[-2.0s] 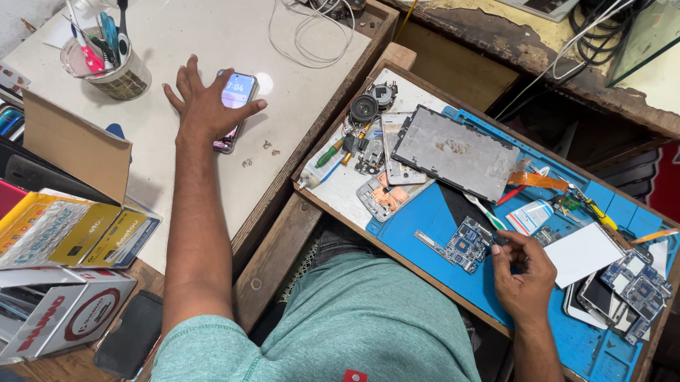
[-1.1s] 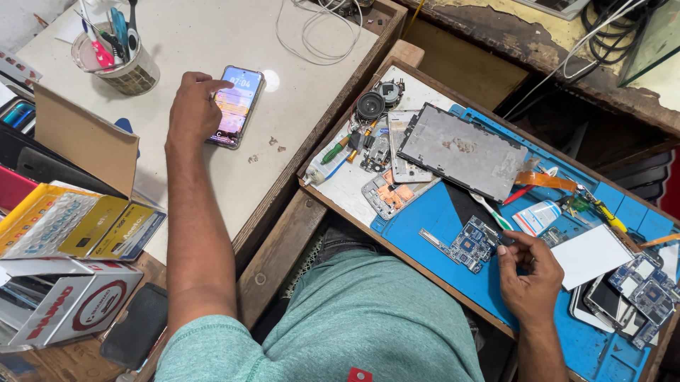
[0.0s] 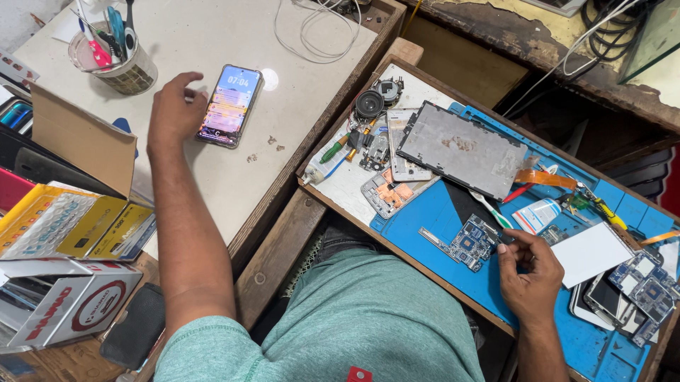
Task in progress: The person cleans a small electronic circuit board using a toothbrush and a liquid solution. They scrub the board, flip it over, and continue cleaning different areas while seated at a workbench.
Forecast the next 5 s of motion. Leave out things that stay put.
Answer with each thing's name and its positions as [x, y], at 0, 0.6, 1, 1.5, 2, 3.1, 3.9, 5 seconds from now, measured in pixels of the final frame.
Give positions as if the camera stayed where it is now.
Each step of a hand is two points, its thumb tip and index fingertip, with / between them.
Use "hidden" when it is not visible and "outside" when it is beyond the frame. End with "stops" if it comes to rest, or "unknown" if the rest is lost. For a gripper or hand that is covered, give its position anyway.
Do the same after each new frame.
left hand: [202, 95]/[198, 77] [204, 101]/[206, 94] [196, 109]/[221, 90] [198, 102]/[214, 81] [201, 111]/[226, 91] [221, 142]/[205, 94] [233, 147]/[208, 109] [456, 278]/[482, 224]

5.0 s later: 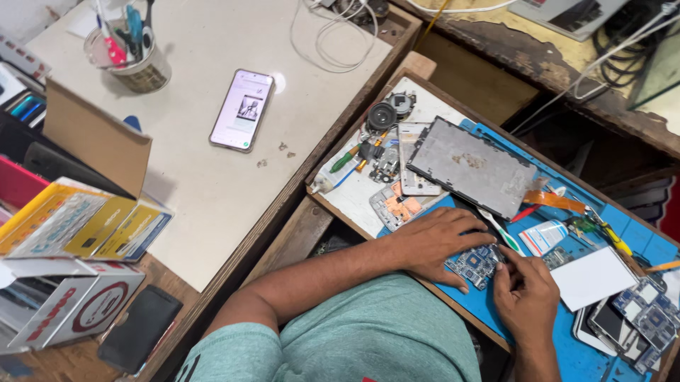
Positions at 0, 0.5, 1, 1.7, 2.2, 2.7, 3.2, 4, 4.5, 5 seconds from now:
thin metal blade: [499, 256] [496, 255] [495, 254] [501, 257] [508, 269] [509, 258] [507, 253] [504, 253] [504, 252] [498, 252]
left hand: [463, 293]/[490, 239] [460, 292]/[488, 239] [458, 295]/[494, 238] [461, 293]/[498, 235] [468, 292]/[505, 233] [461, 284]/[500, 230] [463, 282]/[505, 234] stops
right hand: [500, 266]/[504, 247] [500, 262]/[503, 245] [499, 262]/[502, 245] [506, 262]/[508, 257] [513, 276]/[516, 269] [513, 264]/[514, 256] [510, 261]/[512, 252] [508, 259]/[507, 252] [509, 257]/[508, 251] [502, 259]/[501, 252]

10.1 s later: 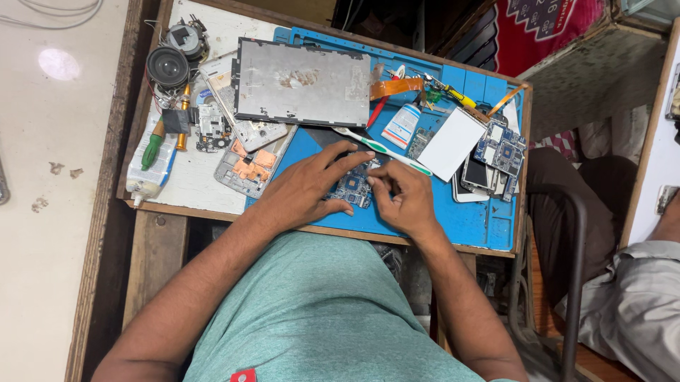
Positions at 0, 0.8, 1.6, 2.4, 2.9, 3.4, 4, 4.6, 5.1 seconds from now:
green and white toothbrush: [382, 150] [382, 150] [382, 150] [382, 150] [382, 150] [382, 150] [395, 151] [410, 172] [386, 196]
thin metal blade: [367, 175] [369, 173] [370, 170] [367, 178] [374, 162] [391, 173] [386, 177] stops
left hand: [351, 220]/[370, 156] [350, 218]/[369, 156] [350, 219]/[367, 156] [350, 219]/[368, 155] [351, 218]/[368, 148] [348, 218]/[360, 145] [344, 221]/[352, 143] stops
right hand: [372, 179]/[372, 174] [373, 178]/[372, 172] [375, 174]/[374, 171] [372, 183]/[371, 177] [378, 172]/[379, 165] [394, 175]/[392, 168] [401, 166]/[405, 148] [425, 179]/[425, 174] [402, 200]/[408, 199]

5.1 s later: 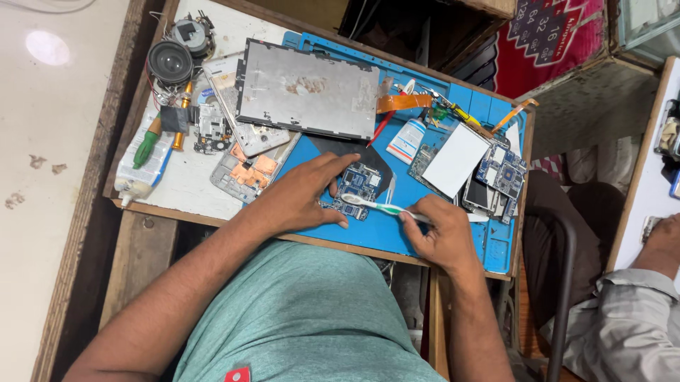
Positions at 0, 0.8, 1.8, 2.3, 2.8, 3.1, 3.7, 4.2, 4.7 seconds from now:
small blue circuit board: [356, 190] [359, 192] [354, 180] [353, 179] [353, 182] [353, 182] [348, 175] [345, 159] [346, 153]
green and white toothbrush: [389, 209] [430, 159] [402, 162] [401, 164] [398, 164] [398, 164] [399, 157] stops
left hand: [343, 230]/[356, 154] [343, 230]/[362, 160] [348, 219]/[350, 141] [349, 219]/[346, 140] [349, 222]/[347, 145] [349, 222]/[346, 146] [343, 214]/[347, 141] [346, 200]/[339, 129] [342, 194]/[335, 117]
right hand: [404, 214]/[410, 213] [442, 177]/[443, 168] [412, 179]/[418, 172] [408, 182]/[413, 173] [407, 182]/[413, 172] [406, 183]/[412, 171] [374, 201]/[383, 186] [387, 203]/[387, 195] [392, 191]/[399, 179]

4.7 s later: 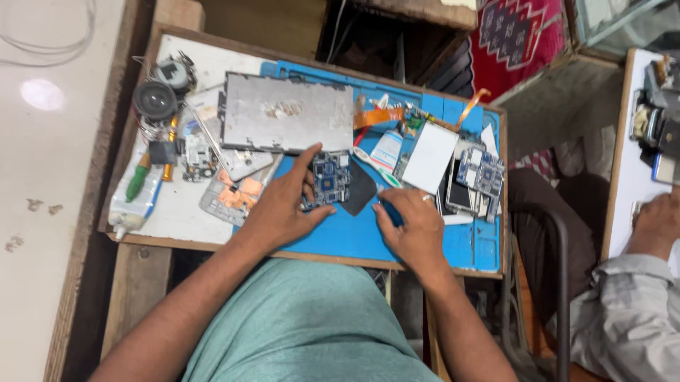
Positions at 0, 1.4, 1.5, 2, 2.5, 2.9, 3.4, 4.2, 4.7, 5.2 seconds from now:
small blue circuit board: [329, 178] [336, 198] [339, 197] [341, 191] [343, 197] stops
left hand: [331, 217]/[316, 146] [328, 237]/[334, 157] [330, 236]/[335, 157] [333, 224]/[333, 155] [336, 235]/[336, 161] [334, 238]/[339, 158] [334, 234]/[341, 161] stops
right hand: [378, 209]/[382, 197] [378, 209]/[377, 203] [380, 209]/[377, 201] [390, 200]/[383, 191] [389, 200]/[386, 193] [383, 203]/[383, 197] [386, 206]/[382, 197] stops

